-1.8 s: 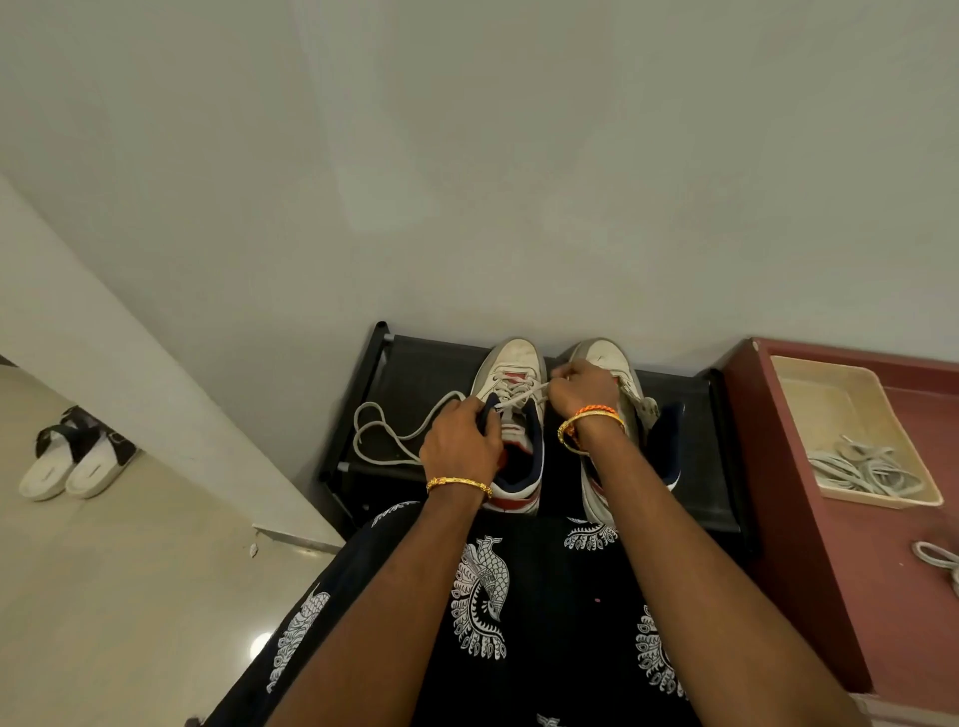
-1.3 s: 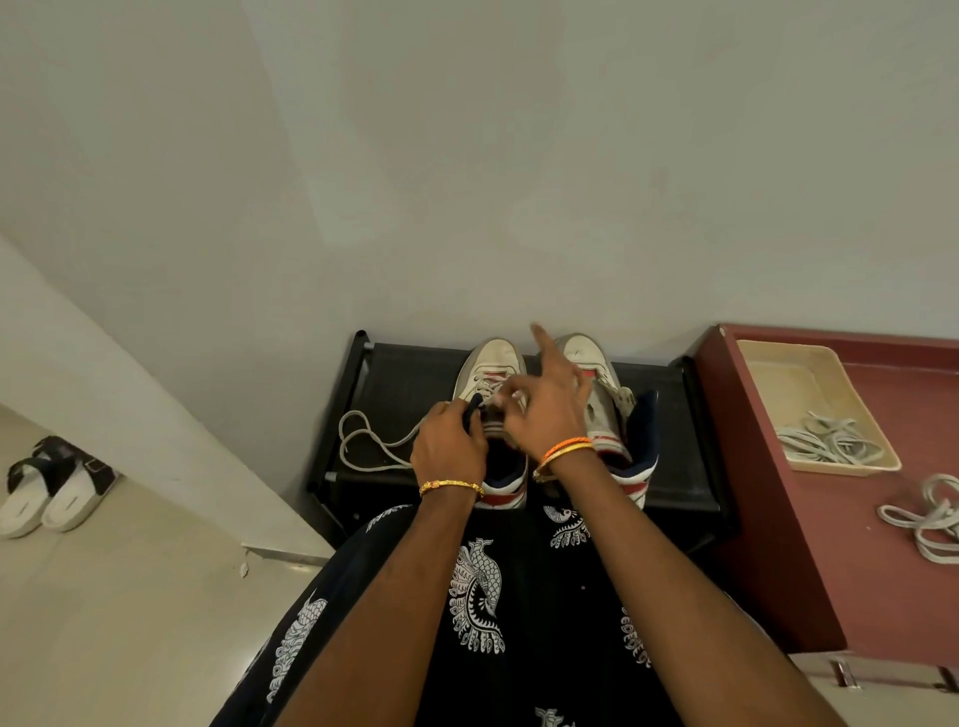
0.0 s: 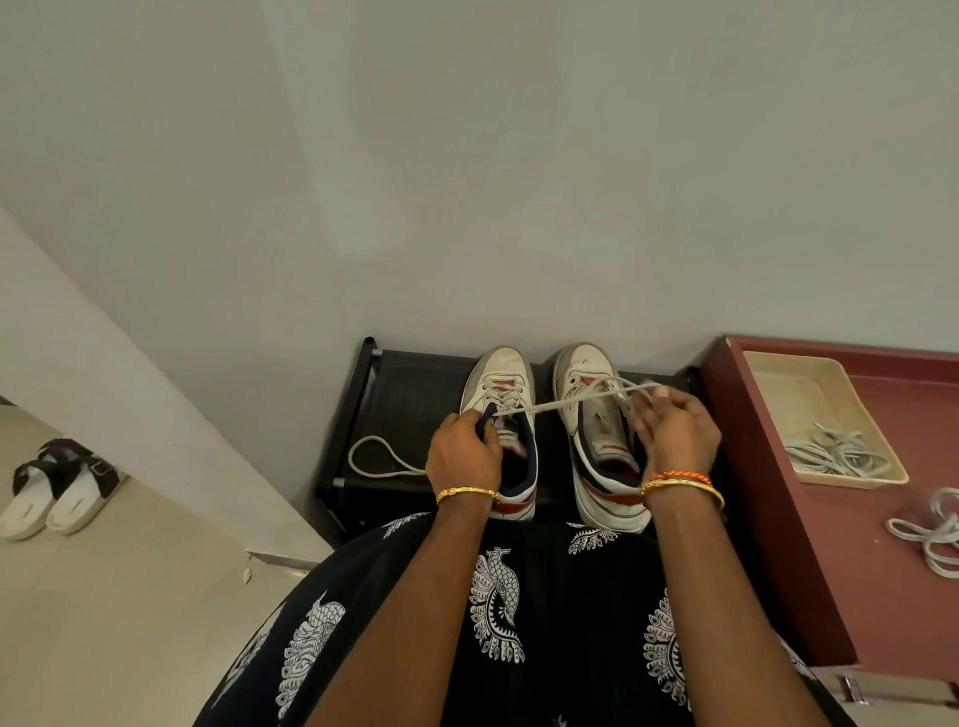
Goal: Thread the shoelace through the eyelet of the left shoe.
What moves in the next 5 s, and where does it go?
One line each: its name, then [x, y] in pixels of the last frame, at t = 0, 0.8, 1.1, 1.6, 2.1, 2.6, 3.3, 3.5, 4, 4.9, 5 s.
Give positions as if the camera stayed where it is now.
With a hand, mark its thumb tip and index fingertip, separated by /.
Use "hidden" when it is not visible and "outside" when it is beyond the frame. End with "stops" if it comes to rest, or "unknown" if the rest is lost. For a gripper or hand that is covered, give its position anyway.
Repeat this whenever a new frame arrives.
white shoelace: [562, 403] [530, 418] [552, 398] [493, 396] [546, 413] [503, 396] [521, 401] [519, 401] [500, 398] [466, 390] [499, 396]
left hand: [489, 418]/[481, 418] [484, 415]/[477, 420] [487, 417]/[480, 419] [478, 421]/[483, 419] [491, 419]/[479, 417] [493, 418]/[485, 402] [512, 406]/[505, 390] [513, 403]/[503, 395] [477, 390]/[480, 382] [437, 363]/[438, 360] [475, 372]/[465, 364]
right hand: [654, 391]/[655, 389] [549, 419]/[546, 417] [564, 393]/[548, 391] [497, 412]/[503, 403] [556, 337]/[557, 349] [506, 410]/[517, 393] [544, 405]/[543, 417] stops

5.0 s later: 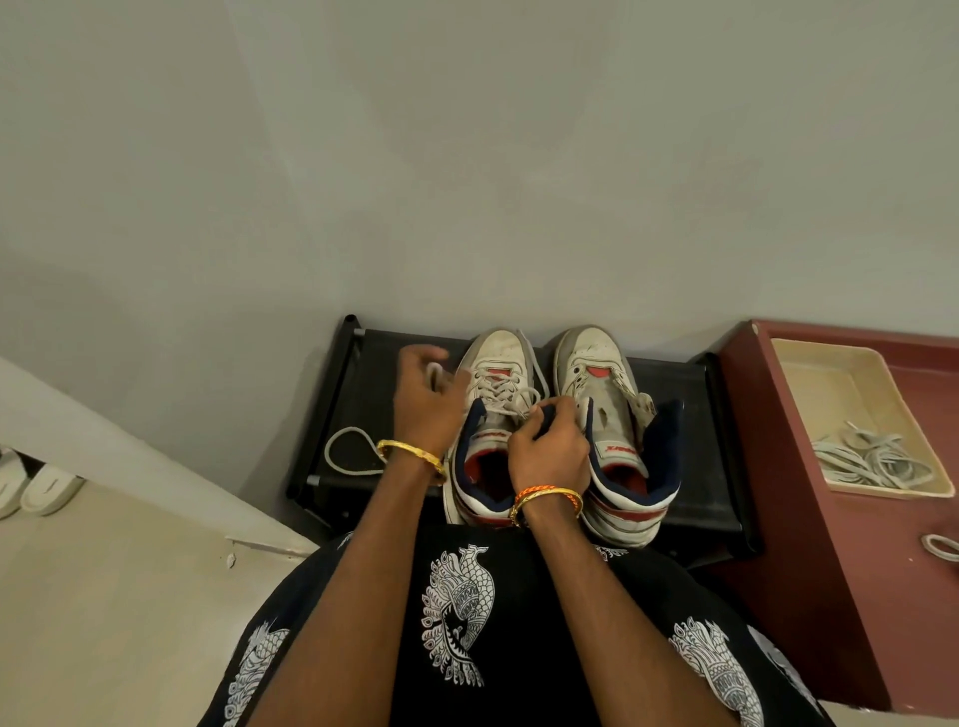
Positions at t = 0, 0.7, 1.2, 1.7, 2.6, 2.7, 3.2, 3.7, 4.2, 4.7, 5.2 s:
white shoelace: [491, 393] [462, 374] [510, 396] [488, 389] [485, 389] [483, 389] [497, 393] [492, 388] [523, 399] [493, 390] [549, 391]
left hand: [464, 365]/[452, 356] [400, 347]/[391, 337] [511, 406]/[509, 400] [443, 368]/[440, 370] [482, 414]/[474, 434] [478, 411]/[475, 429] [478, 411]/[470, 412] [476, 411]/[471, 412] [480, 409]/[474, 410] [479, 410]/[475, 416] [478, 410]/[472, 408]
right hand: [541, 410]/[542, 409] [541, 411]/[544, 410] [542, 411]/[546, 411] [542, 409]/[543, 411] [493, 411]/[503, 400] [492, 408]/[505, 397] [540, 380]/[538, 367] [493, 404]/[496, 404] [588, 376]/[581, 389] [501, 401]/[500, 376] [633, 358]/[647, 360]

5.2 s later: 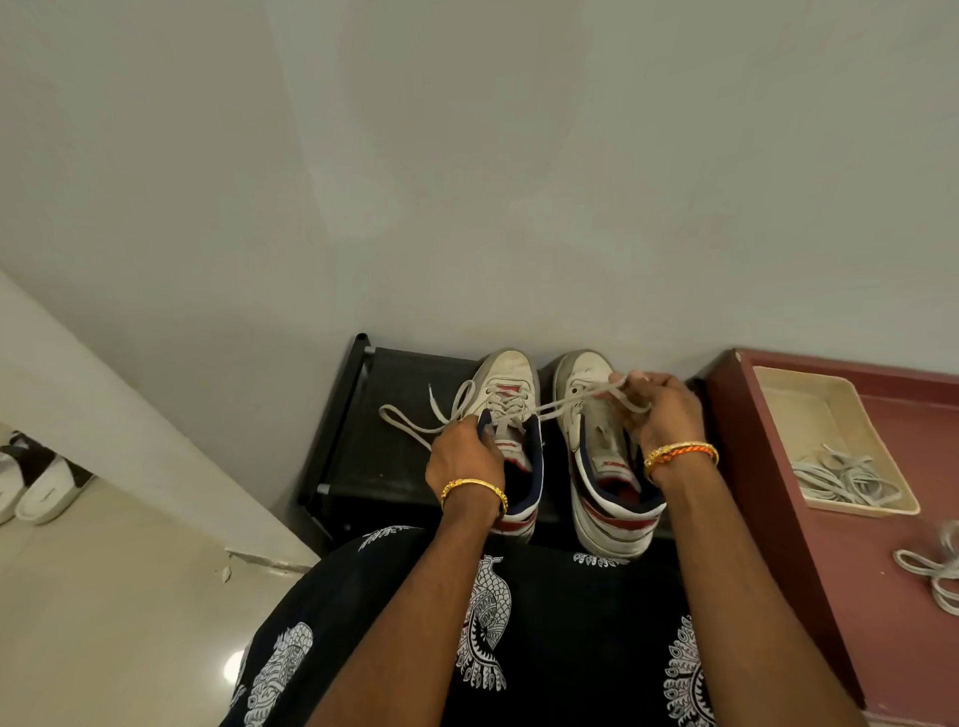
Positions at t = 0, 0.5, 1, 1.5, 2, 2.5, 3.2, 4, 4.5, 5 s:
white shoelace: [551, 406] [490, 393] [563, 400] [504, 402] [511, 406] [519, 404] [504, 405] [514, 402] [521, 402] [522, 399]
left hand: [484, 423]/[478, 422] [483, 427]/[483, 427] [487, 426]/[478, 427] [489, 425]/[483, 429] [499, 414]/[497, 383] [512, 415]/[510, 399] [470, 396]/[476, 391] [485, 384]/[482, 383] [525, 420]/[516, 414] [512, 398]/[510, 396]
right hand: [628, 378]/[641, 379] [499, 414]/[508, 398] [614, 383]/[603, 384] [525, 380]/[534, 372] [514, 431]/[532, 386] [531, 423]/[536, 428] stops

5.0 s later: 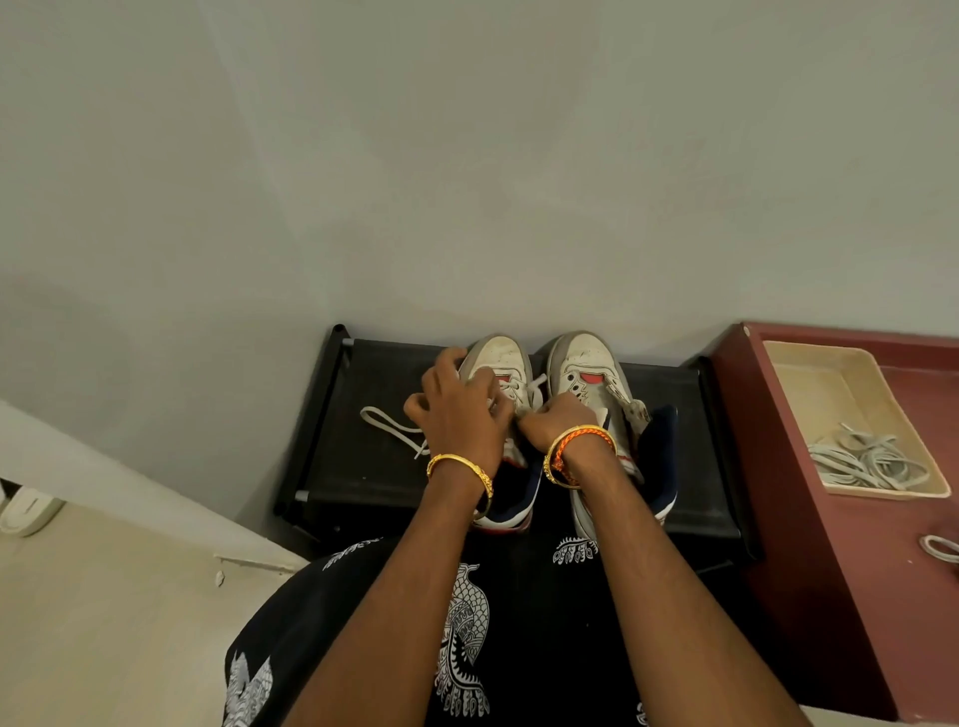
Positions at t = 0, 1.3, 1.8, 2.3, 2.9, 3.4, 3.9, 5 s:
white shoelace: [509, 391] [454, 385] [501, 390] [443, 407] [480, 394] [469, 389] [508, 383] [477, 380]
left hand: [499, 391]/[497, 389] [373, 359]/[376, 353] [510, 409]/[509, 398] [372, 376]/[360, 370] [481, 418]/[454, 414] [468, 418]/[482, 425] [467, 426]/[456, 416] [456, 406]/[461, 424]
right hand: [520, 417]/[529, 426] [520, 418]/[530, 424] [520, 419]/[528, 429] [516, 421]/[535, 419] [487, 412]/[489, 388] [482, 409]/[474, 396] [571, 358]/[572, 366] [477, 405]/[480, 398]

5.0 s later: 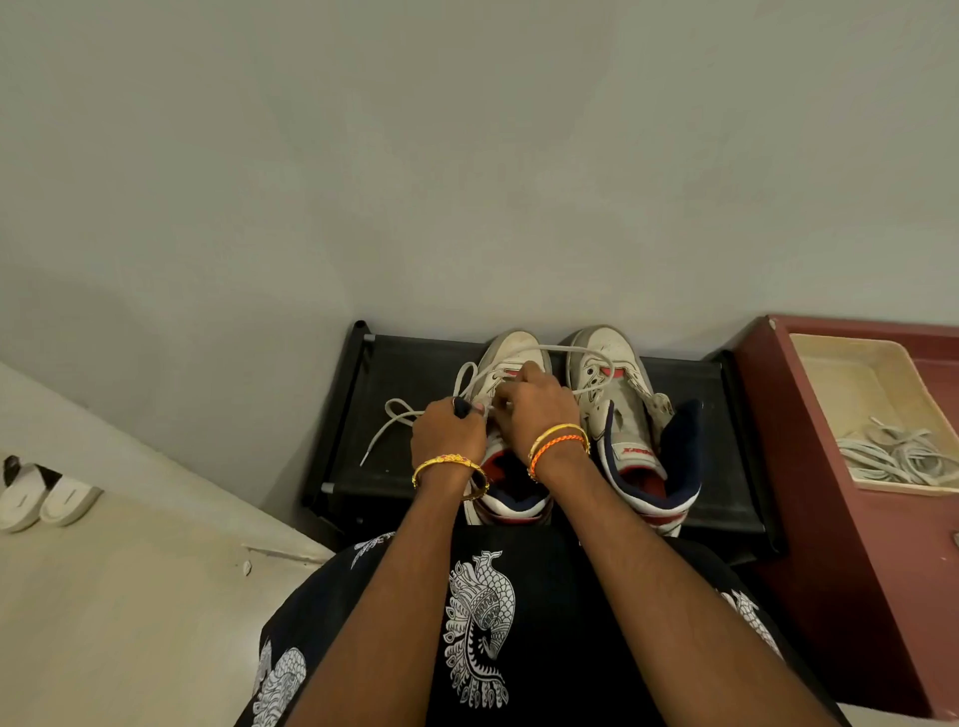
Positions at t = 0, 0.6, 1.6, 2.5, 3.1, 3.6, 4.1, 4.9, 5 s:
white shoelace: [499, 375] [497, 381] [504, 386] [517, 384] [565, 389] [512, 390] [523, 389] stops
left hand: [478, 400]/[483, 418] [478, 402]/[474, 412] [487, 410]/[486, 422] [485, 405]/[484, 418] [484, 406]/[482, 414] [502, 400]/[495, 370] [504, 384]/[501, 378] [519, 402]/[500, 387] [510, 398]/[491, 385]
right hand: [499, 400]/[502, 392] [505, 393]/[502, 410] [506, 403]/[516, 398] [530, 375]/[534, 372] [628, 286]/[636, 289] [538, 373]/[581, 325] [541, 417]/[545, 400] [558, 404]/[551, 404] [555, 404]/[547, 398]

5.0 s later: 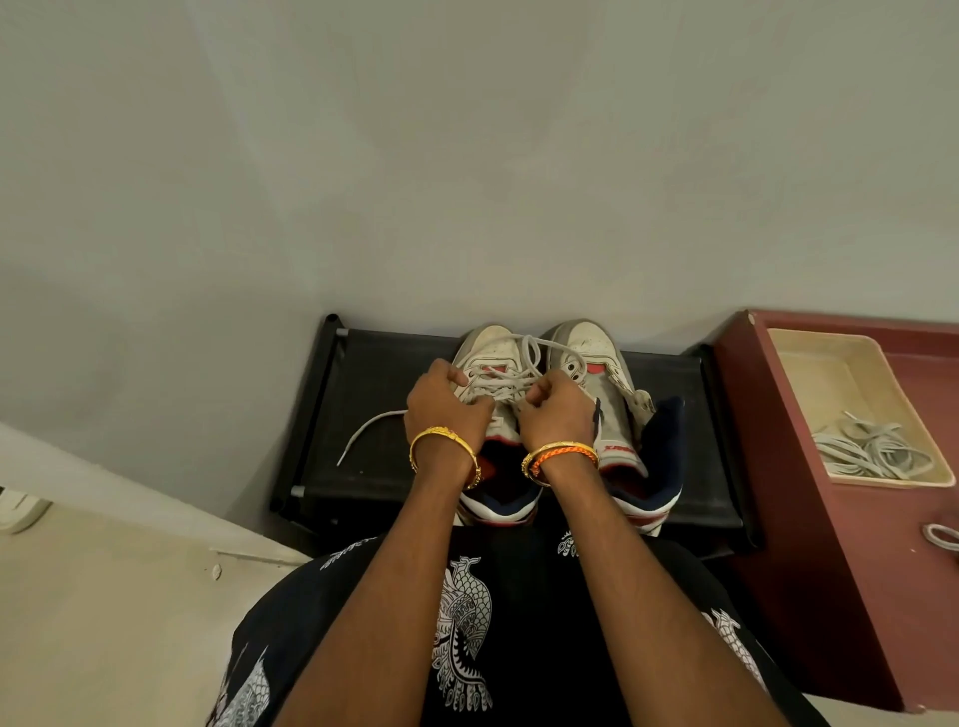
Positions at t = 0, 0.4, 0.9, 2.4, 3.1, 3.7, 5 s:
white shoelace: [499, 382] [486, 384] [497, 388] [493, 388] [501, 386] [520, 386] [599, 346]
right hand: [535, 402]/[526, 397] [490, 398]/[491, 393] [522, 388]/[513, 387] [498, 410]/[525, 422] [537, 360]/[530, 375] [560, 351]/[560, 376] [892, 189]/[878, 156]

